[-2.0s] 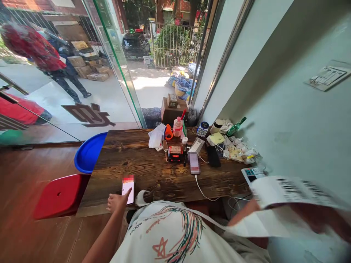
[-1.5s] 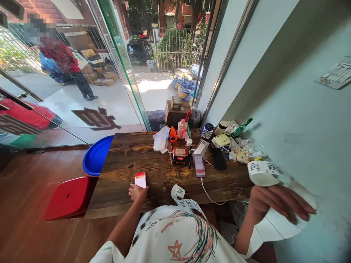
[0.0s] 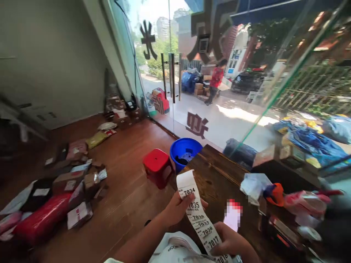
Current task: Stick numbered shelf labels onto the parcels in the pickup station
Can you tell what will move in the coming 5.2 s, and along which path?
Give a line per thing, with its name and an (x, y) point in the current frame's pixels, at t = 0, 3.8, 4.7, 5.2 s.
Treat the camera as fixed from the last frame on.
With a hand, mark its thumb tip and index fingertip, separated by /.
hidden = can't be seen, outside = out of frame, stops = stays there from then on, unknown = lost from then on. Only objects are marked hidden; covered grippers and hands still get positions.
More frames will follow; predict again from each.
strip of numbered labels: (199, 216) (7, 81) outside outside
label 7034: (188, 193) hidden hidden outside
left hand: (192, 193)/(198, 194) outside outside outside
right hand: (209, 251)/(199, 239) (14, 83)/(16, 85) outside outside

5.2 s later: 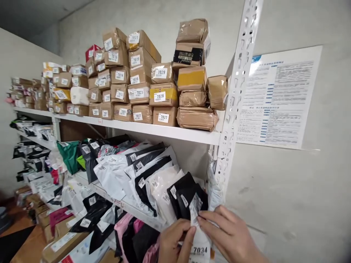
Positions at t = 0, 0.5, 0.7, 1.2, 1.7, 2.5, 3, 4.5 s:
strip of numbered labels: (200, 241) (197, 199) (191, 197) (151, 195) (149, 189) (170, 169) (165, 156) (172, 164)
label 7033: (195, 207) (191, 189) (189, 185) (219, 126) (184, 121) stops
label 7034: (200, 251) (198, 198) (191, 195) (149, 186) (150, 165) (171, 115) (167, 116) (173, 98)
label 7035: hidden hidden hidden (149, 198) (152, 177) (175, 128) (170, 127) (178, 109)
label 7036: hidden hidden hidden (145, 206) (150, 186) (175, 141) (168, 138) (178, 119)
label 7037: hidden hidden hidden hidden (147, 195) (175, 152) (167, 149) (177, 131)
label 7038: hidden hidden hidden hidden (143, 204) (173, 162) (164, 159) (176, 142)
left hand: (194, 229)/(199, 232) (192, 193)/(197, 194) (189, 190)/(191, 193) (155, 179)/(159, 168) (159, 156)/(160, 155) (178, 109)/(178, 113) (172, 115)/(172, 121) (179, 114)/(178, 114)
right hand: (209, 228)/(199, 220) (200, 192)/(195, 188) (196, 186)/(191, 186) (208, 131)/(211, 132) (170, 138)/(172, 133) (179, 101)/(178, 101) (190, 95)/(187, 90) (184, 95)/(182, 96)

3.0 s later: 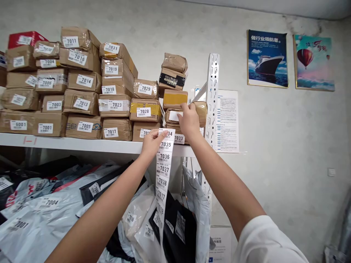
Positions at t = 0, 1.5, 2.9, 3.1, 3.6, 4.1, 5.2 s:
strip of numbered labels: (163, 179) (171, 186) (160, 177) (164, 189) (166, 187) (171, 173) (162, 171)
label 7034: (167, 134) (173, 117) (177, 116) stops
label 7035: (166, 145) (173, 127) (170, 135) (169, 140) (167, 129) (163, 107) (172, 100)
label 7036: (164, 157) (172, 137) (167, 148) (168, 151) (167, 139) (165, 118) (163, 113)
label 7037: (163, 169) (172, 148) (163, 160) (167, 163) (167, 150) (165, 128) (163, 125)
label 7038: (162, 183) (172, 160) (161, 173) (166, 175) (167, 163) (167, 140) (164, 136)
left hand: (168, 132)/(166, 139) (175, 131)/(170, 132) (162, 139)/(162, 143) (170, 140)/(167, 134) (170, 130)/(166, 130) (163, 108)/(164, 115) (161, 114)/(161, 111)
right hand: (182, 114)/(179, 110) (178, 114)/(175, 115) (179, 133)/(176, 132) (174, 139)/(174, 137) (171, 125)/(171, 124) (167, 103)/(166, 104) (169, 100)/(167, 99)

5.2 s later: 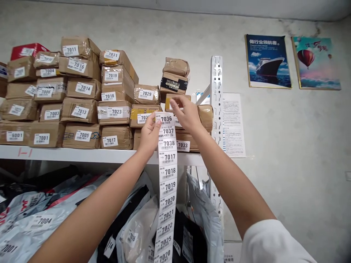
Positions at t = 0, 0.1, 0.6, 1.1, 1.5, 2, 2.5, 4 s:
strip of numbered labels: (167, 186) (167, 186) (173, 180) (156, 181) (154, 180) (157, 172) (152, 164) (190, 183)
label 7036: (166, 119) (167, 118) (164, 110) (171, 84) stops
label 7037: (167, 132) (168, 131) (167, 122) (155, 122) (152, 116) (154, 110) (173, 65) (185, 68)
label 7038: (167, 145) (168, 143) (168, 135) (156, 135) (154, 132) (158, 121) (157, 125) (198, 132)
left hand: (164, 120)/(164, 116) (166, 119)/(164, 115) (168, 110)/(165, 112) (155, 120)/(153, 127) (149, 115)/(153, 120) (157, 116)/(155, 121) (153, 131)/(152, 134) (177, 107)/(178, 109)
right hand: (173, 104)/(170, 103) (170, 112)/(170, 111) (169, 106)/(169, 107) (174, 77)/(175, 75) (150, 113)/(152, 111) (159, 102)/(158, 102) (180, 61)/(176, 61) (195, 137)/(197, 131)

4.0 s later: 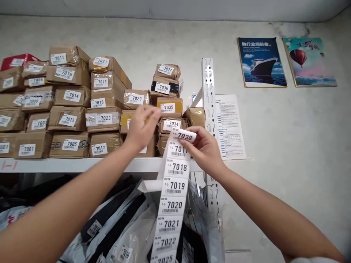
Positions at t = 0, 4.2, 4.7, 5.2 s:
strip of numbered labels: (174, 196) hidden hidden (253, 183)
label 7037: (166, 69) hidden hidden (135, 79)
label 7038: (184, 137) hidden hidden (252, 166)
crumpled brown taped parcel: (167, 72) (161, 21) (135, 77) (138, 82)
left hand: (161, 111)/(164, 113) (186, 58)/outside (152, 74)/(128, 66) (144, 77)/(129, 69)
right hand: (181, 142)/(183, 135) (285, 131)/(277, 137) unknown

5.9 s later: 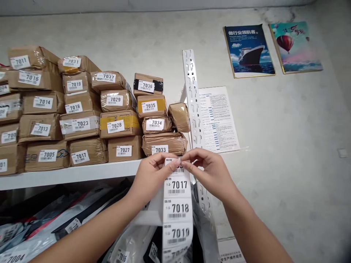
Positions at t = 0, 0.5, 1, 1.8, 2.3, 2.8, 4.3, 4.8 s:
strip of numbered labels: (178, 208) (171, 224) (155, 190) (171, 204) (192, 215) (183, 220) (177, 255) (181, 254)
label 7038: (175, 165) (179, 128) (179, 114) (176, 113) hidden hidden hidden hidden
small brown parcel with shipping label: (180, 117) (180, 117) (180, 119) (178, 119) (183, 122) (176, 129) (178, 141) (180, 140)
left hand: (179, 162)/(176, 165) (174, 170)/(166, 144) (169, 117)/(171, 111) (169, 106)/(185, 108) (174, 123)/(193, 119) (148, 147)/(179, 142) (168, 187)/(184, 188) (168, 182)/(185, 185)
right hand: (184, 162)/(182, 162) (187, 124)/(187, 124) (185, 116)/(187, 118) (183, 134)/(189, 122) (183, 140)/(194, 124) (176, 161)/(190, 139) (178, 178)/(198, 157) (179, 178)/(201, 158)

